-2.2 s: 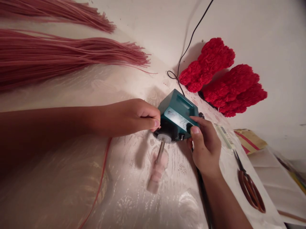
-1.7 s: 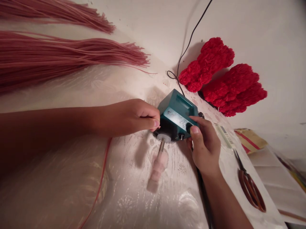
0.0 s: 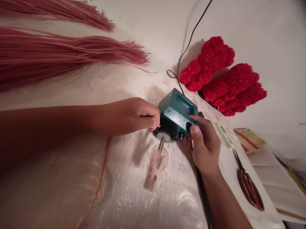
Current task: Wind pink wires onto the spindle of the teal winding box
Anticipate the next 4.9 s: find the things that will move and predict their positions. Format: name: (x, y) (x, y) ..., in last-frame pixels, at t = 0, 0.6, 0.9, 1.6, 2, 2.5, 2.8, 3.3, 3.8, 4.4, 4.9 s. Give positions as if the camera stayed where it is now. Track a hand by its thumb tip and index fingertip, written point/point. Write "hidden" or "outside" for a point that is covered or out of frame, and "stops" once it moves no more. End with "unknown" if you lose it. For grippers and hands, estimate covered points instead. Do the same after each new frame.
single pink wire: (103, 169) (104, 163) (110, 158) (116, 156) (117, 157) (117, 158) (117, 159) (117, 159) (116, 160) (117, 160) (115, 159)
left hand: (156, 123)/(149, 132) (159, 122)/(148, 130) (162, 121)/(147, 128) (164, 118)/(149, 127) stops

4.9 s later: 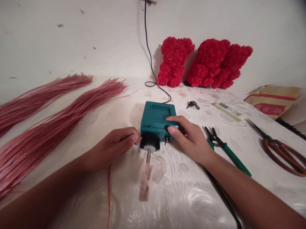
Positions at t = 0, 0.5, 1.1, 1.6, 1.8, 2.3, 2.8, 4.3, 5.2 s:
single pink wire: (109, 186) (108, 196) hidden hidden hidden hidden hidden hidden hidden
right hand: (169, 128)/(166, 122) (173, 123)/(165, 121) unknown

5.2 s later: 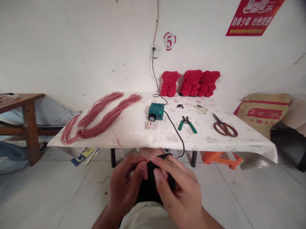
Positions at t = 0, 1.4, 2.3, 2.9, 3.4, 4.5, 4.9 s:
single pink wire: (122, 153) (126, 156) (122, 153) (148, 171) (152, 175) (151, 176) (130, 158)
left hand: (142, 161)/(147, 164) (149, 165)/(152, 174) (144, 166)/(143, 171) (143, 168)/(143, 173) (148, 177)/(155, 172) (146, 173)/(146, 181) (144, 176)/(148, 182)
right hand: (158, 172)/(150, 161) (156, 164)/(153, 169) (153, 166)/(155, 176) (154, 168)/(156, 177) (154, 169)/(157, 178) (155, 178)/(157, 183) (154, 179)/(154, 184)

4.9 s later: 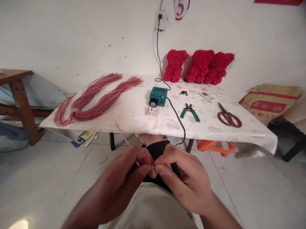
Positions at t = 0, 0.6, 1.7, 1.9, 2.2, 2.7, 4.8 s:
single pink wire: (128, 143) (118, 147) (120, 147) (121, 149) (120, 149) (119, 147) (126, 119)
left hand: (145, 163)/(149, 170) (145, 164)/(146, 171) (147, 166)/(147, 175) (147, 168)/(148, 176) (150, 170)/(152, 177) (147, 165)/(148, 174) (151, 125)/(152, 133)
right hand: (157, 168)/(156, 173) (159, 170)/(152, 159) (164, 172)/(163, 179) (166, 171)/(166, 178) (161, 150)/(164, 180) (155, 165)/(159, 185) (156, 126)/(155, 130)

